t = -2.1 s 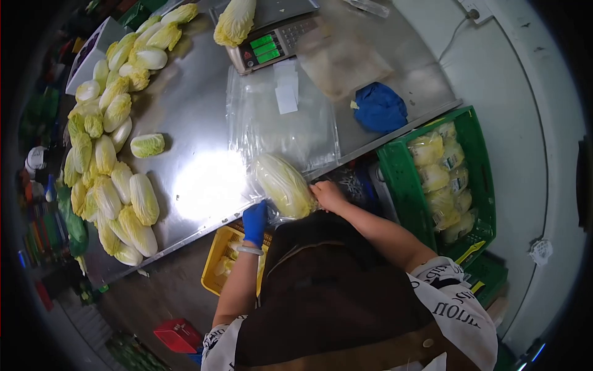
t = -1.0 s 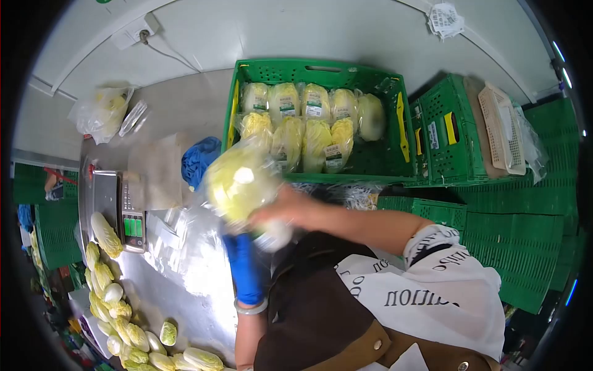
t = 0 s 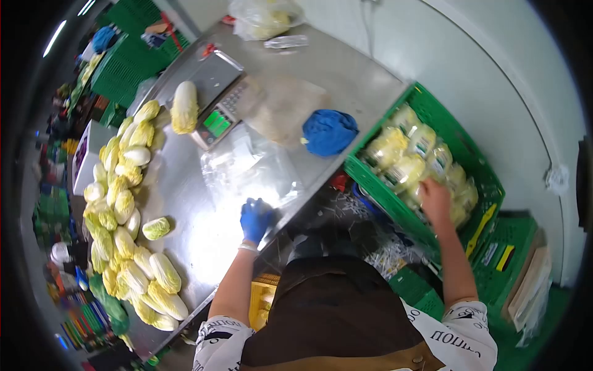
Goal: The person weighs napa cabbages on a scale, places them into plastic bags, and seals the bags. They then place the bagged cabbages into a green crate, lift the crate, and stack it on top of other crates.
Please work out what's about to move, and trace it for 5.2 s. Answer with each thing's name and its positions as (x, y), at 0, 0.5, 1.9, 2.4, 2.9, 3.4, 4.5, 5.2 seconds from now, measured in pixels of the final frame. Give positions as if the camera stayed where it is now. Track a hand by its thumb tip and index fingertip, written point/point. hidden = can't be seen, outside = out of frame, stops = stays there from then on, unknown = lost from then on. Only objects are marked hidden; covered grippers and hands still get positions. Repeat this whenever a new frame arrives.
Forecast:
bagged napa cabbage: (430, 198) hidden hidden hidden hidden hidden hidden (442, 215)
large yellow napa cabbage: (184, 108) (184, 108) (227, 215) (246, 191) (246, 192) (258, 179) (268, 177) (202, 209)
translucent plastic wrapping sheet: (281, 108) (253, 110) (117, 206) (117, 206) (186, 188) (215, 168) (263, 171) (221, 210)
loose cabbage leaf: hidden hidden (204, 247) (217, 299) hidden hidden hidden hidden
clear labelled plastic bag: hidden hidden hidden hidden hidden (220, 186) (240, 147) (225, 222)
left hand: (268, 212)/(260, 201) (199, 177)/(185, 170) (200, 248)/(192, 230) (217, 299)/(206, 290) (244, 223)/(245, 215) (245, 198)/(235, 186) (271, 182)/(268, 172) (215, 228)/(227, 231)
right hand: (420, 189)/(424, 188) (276, 140)/(276, 137) (214, 222)/(213, 205) (241, 203)/(231, 177) (229, 165)/(232, 157) (246, 173)/(253, 159) (279, 168)/(278, 166) (210, 226)/(207, 204)

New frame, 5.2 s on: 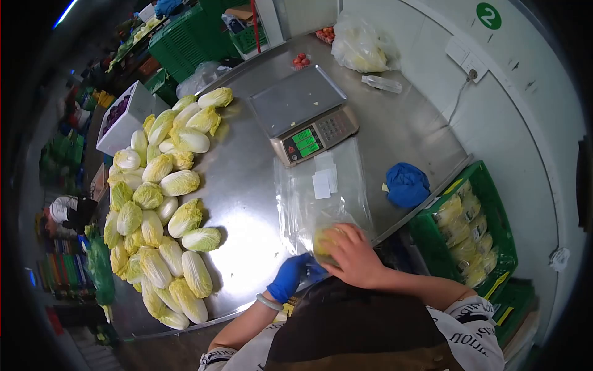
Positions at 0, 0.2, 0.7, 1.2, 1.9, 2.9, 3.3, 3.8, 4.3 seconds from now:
large yellow napa cabbage: (330, 245) (329, 236) (335, 241) (326, 264) (322, 275) (322, 275) (322, 275) (316, 271) (358, 256)
translucent plastic wrapping sheet: (334, 245) (335, 231) (391, 126) (378, 146) stops
clear labelled plastic bag: (320, 252) (328, 241) (338, 241) (325, 269) (326, 286) (326, 283) (321, 275) (315, 271) (347, 253)
left hand: (309, 256)/(320, 261) (304, 253)/(315, 251) (303, 251)/(315, 254) (309, 290)/(320, 294) (308, 312)/(319, 309) (311, 317)/(315, 305) (295, 287)/(303, 294) (299, 281)/(300, 286) (313, 258)/(318, 239)
right hand: (326, 261)/(328, 238) (319, 261)/(327, 257) (404, 202)/(393, 185) (351, 265)/(350, 264) (364, 301)/(364, 297) (373, 288)/(360, 284) (349, 263)/(351, 274) (333, 292)/(321, 282) (385, 246)/(376, 234)

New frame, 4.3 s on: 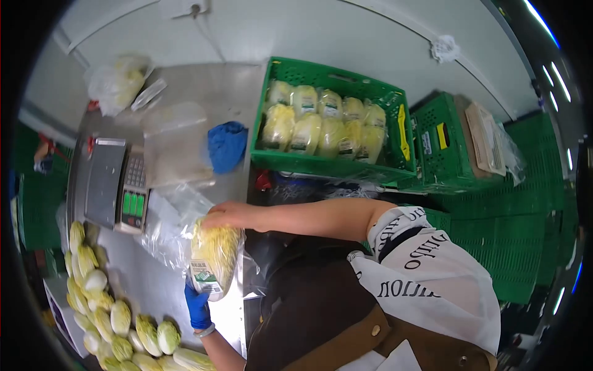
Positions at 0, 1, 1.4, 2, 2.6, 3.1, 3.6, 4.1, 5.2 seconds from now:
large yellow napa cabbage: (215, 254) (392, 142) (385, 149) hidden hidden hidden hidden hidden hidden
translucent plastic wrapping sheet: (178, 147) (178, 147) (178, 147) (174, 152) (175, 263) (179, 280) stops
clear labelled plastic bag: (215, 256) (389, 146) (384, 153) hidden hidden hidden hidden hidden hidden
small pale green napa cabbage: (169, 337) (169, 337) (169, 337) (169, 337) (167, 335) (147, 290) (104, 203) (100, 210) (100, 201)
small leafy green napa cabbage: hidden hidden hidden hidden outside outside outside outside (113, 323)
left hand: (199, 286)/(192, 267) (316, 193)/(317, 189) (293, 226)/(292, 222) (210, 294)/(195, 301) (164, 338)/(153, 329) (149, 347)/(131, 343) outside outside (125, 334)/(122, 334)
right hand: (210, 232)/(207, 225) (389, 145)/(394, 139) (389, 151)/(381, 134) (203, 192)/(190, 177) (196, 317)/(187, 309) (134, 289)/(139, 287) (108, 207)/(90, 191) (109, 209)/(89, 199) (106, 207)/(96, 188)

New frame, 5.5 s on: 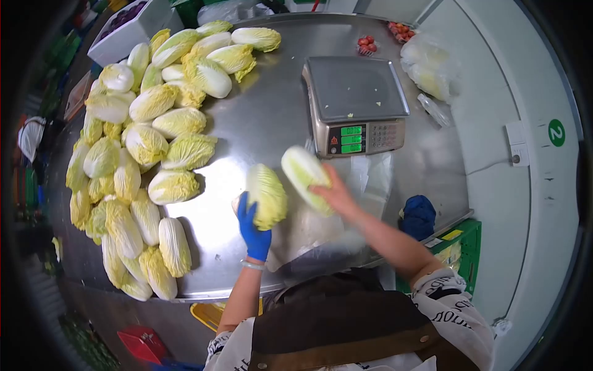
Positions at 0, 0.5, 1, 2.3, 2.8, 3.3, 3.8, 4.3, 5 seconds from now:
translucent plastic wrapping sheet: (296, 223) (296, 223) (296, 223) (384, 278) (373, 278) (376, 279) (358, 259) (320, 277) (307, 284)
small pale green napa cabbage: (308, 179) (296, 204) (296, 205) (387, 276) (378, 275) (379, 277) (362, 254) (329, 253) (319, 257)
small leafy green napa cabbage: (266, 196) (270, 211) (274, 225) (378, 284) (369, 283) (371, 284) (350, 263) (297, 272) (288, 262)
clear labelled plastic bag: hidden hidden hidden (312, 227) (310, 229) (331, 230) (323, 216) (307, 216) (301, 279)
left hand: (266, 213)/(253, 201) (278, 212)/(248, 199) (233, 233)/(232, 226) (323, 263)/(320, 256) (317, 250)/(316, 249) (340, 259)/(339, 257) (333, 230)/(303, 220) (281, 254)/(297, 248) (273, 285)/(285, 284)
right hand: (311, 186)/(323, 162) (297, 215)/(306, 187) (319, 194)/(332, 171) (397, 280)/(379, 252) (383, 277)/(365, 247) (377, 272)/(367, 247) (366, 255)/(362, 217) (360, 257)/(362, 242) (331, 292)/(335, 287)

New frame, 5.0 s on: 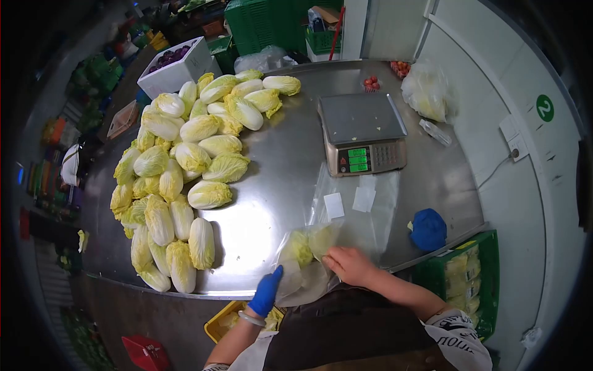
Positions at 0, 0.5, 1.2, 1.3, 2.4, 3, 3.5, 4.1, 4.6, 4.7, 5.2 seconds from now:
translucent plastic wrapping sheet: (308, 262) (317, 251) (382, 196) (397, 224) (387, 244) (417, 192) (385, 206) stops
small pale green napa cabbage: (322, 243) (335, 243) (332, 250) (331, 254) (336, 272) (336, 272) (336, 272) (336, 272) (338, 279) stops
small leafy green napa cabbage: (296, 250) (307, 248) (308, 254) (308, 252) (314, 280) (314, 280) (314, 280) (314, 280) (313, 284) (314, 283) (325, 281)
clear labelled plastic bag: (304, 260) (314, 256) (315, 257) (317, 259) (331, 295) (331, 296) (331, 297) (331, 297) (326, 284) (327, 283) (336, 280)
left hand: (280, 269)/(292, 274) (284, 256)/(299, 268) (283, 258)/(297, 269) (278, 258)/(294, 267) (302, 321)/(311, 321) (306, 317)/(314, 316) (312, 324)/(315, 323) (306, 322)/(310, 309) (296, 287)/(302, 293) (297, 286)/(303, 291) (291, 271)/(290, 260)
right hand: (326, 263)/(330, 261) (329, 248)/(337, 244) (351, 247)/(346, 227) (340, 246)/(337, 233) (406, 241)/(415, 221) (419, 235)/(421, 228) (320, 335)/(320, 331) (370, 306)/(361, 299) (352, 276)/(354, 289) (354, 275)/(354, 287) (340, 285)/(334, 271)

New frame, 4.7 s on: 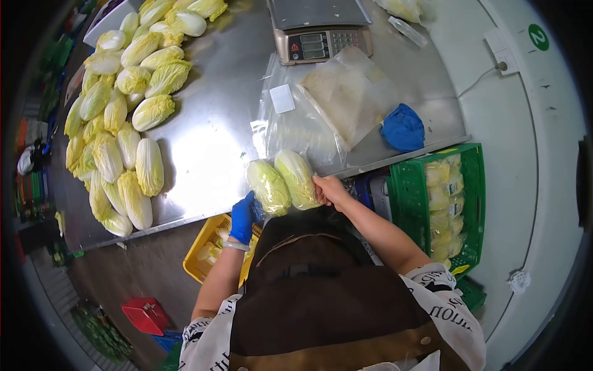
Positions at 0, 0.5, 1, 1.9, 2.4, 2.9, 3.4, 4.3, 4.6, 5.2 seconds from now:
translucent plastic wrapping sheet: (347, 96) (347, 96) (347, 96) (348, 95) (291, 105) (288, 109) stops
small pale green napa cabbage: (297, 179) (295, 172) (464, 195) (469, 164) hidden hidden hidden hidden hidden hidden
small leafy green napa cabbage: (269, 187) (274, 178) (443, 173) (471, 184) hidden hidden hidden hidden hidden hidden
clear labelled plastic bag: (283, 185) (288, 175) (448, 182) (470, 174) hidden hidden hidden hidden hidden hidden
pale yellow napa cabbage: (149, 167) (149, 167) (149, 167) (149, 167) (158, 160) (169, 171) (185, 189) stops
large pale green napa cabbage: (95, 98) (95, 98) (95, 98) (95, 98) (95, 98) (93, 102) (110, 75) outside (321, 12) (324, 19)
plump yellow-white napa cabbage: (133, 80) (133, 80) (133, 80) (133, 80) (133, 80) (133, 80) (133, 80) (133, 80) (132, 78) (232, 7)
left hand: (250, 193)/(258, 198) (239, 174)/(238, 162) (409, 168)/(407, 161) (293, 185)/(289, 181) (151, 152)/(135, 150) (87, 125)/(73, 121) (101, 84)/(90, 70) (122, 88)/(115, 91) (131, 79)/(125, 87) (216, 10)/(222, 7)
right hand: (315, 174)/(317, 189) (295, 184)/(286, 165) (446, 200)/(444, 184) (359, 155)/(369, 125) (245, 152)/(246, 129) (217, 160)/(215, 149) (184, 128)/(188, 123) outside (306, 5)/outside (326, 4)/(332, 5)

